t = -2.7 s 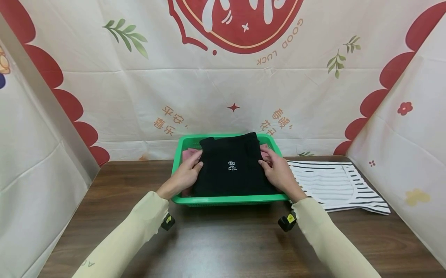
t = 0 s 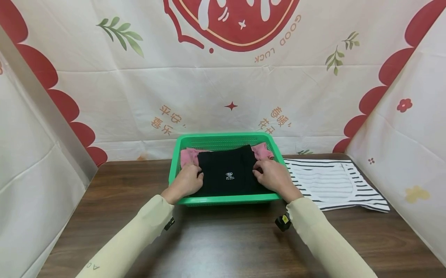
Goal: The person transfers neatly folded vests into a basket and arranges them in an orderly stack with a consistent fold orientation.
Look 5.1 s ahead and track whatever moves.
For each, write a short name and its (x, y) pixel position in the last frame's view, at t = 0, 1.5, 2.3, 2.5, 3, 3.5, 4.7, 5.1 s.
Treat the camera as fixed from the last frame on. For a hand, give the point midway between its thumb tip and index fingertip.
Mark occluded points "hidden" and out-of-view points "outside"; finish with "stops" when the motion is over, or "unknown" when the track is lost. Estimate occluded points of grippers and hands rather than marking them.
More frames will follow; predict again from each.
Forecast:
left hand: (210, 175) (234, 184) (271, 219) (279, 223) (294, 221) (293, 215) (300, 203) (303, 202)
right hand: (260, 171) (284, 168) (316, 178) (321, 179) (336, 185) (343, 189) (358, 192) (364, 190)

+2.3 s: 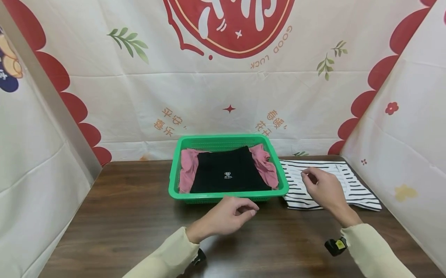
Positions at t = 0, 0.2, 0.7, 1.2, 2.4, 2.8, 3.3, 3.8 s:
folded white vest with black stripes: (330, 182) (330, 182) (330, 182) (330, 182) (330, 182) (330, 182) (321, 183) (322, 183)
left hand: (264, 212) (273, 216) (287, 215) (287, 210) (294, 200) (297, 199) (299, 202) (301, 203)
right hand: (309, 176) (313, 177) (328, 183) (335, 187) (350, 190) (356, 188) (362, 190) (365, 193)

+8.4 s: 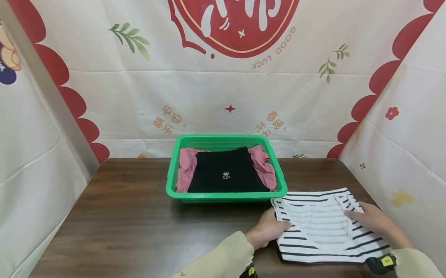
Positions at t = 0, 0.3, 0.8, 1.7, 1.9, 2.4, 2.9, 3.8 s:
folded white vest with black stripes: (323, 225) (324, 226) (326, 230) (329, 235) (329, 235) (329, 233) (326, 229) (320, 219)
left hand: (297, 218) (295, 218) (297, 220) (300, 226) (300, 225) (299, 219) (296, 213) (288, 204)
right hand: (357, 206) (356, 206) (357, 205) (358, 201) (359, 200) (354, 196) (347, 194) (339, 189)

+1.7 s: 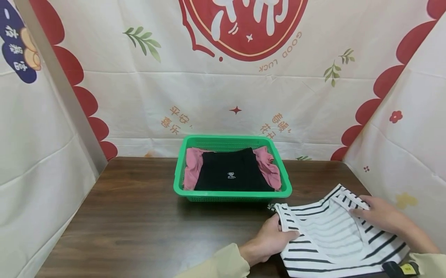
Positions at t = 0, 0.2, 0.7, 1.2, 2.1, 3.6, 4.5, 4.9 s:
folded white vest with black stripes: (333, 235) (333, 234) (333, 233) (330, 228) (324, 218) (308, 208) (277, 189) (264, 181)
left hand: (304, 225) (305, 224) (304, 218) (301, 212) (294, 203) (269, 184) (237, 173) (227, 169)
right hand: (362, 203) (362, 201) (358, 197) (351, 195) (343, 190) (337, 184) (318, 167) (309, 163)

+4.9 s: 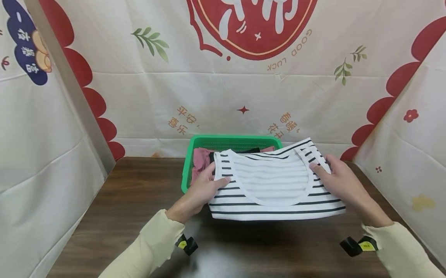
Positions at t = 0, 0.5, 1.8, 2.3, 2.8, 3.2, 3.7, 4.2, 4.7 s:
folded white vest with black stripes: (273, 182) (263, 177) (253, 168) (248, 166) (245, 165) (242, 165) (241, 165) stops
left hand: (235, 169) (226, 164) (220, 155) (217, 152) (216, 150) (215, 150) (215, 151) (214, 152) (213, 154)
right hand: (319, 164) (309, 159) (299, 152) (295, 150) (289, 150) (285, 152) (283, 155) stops

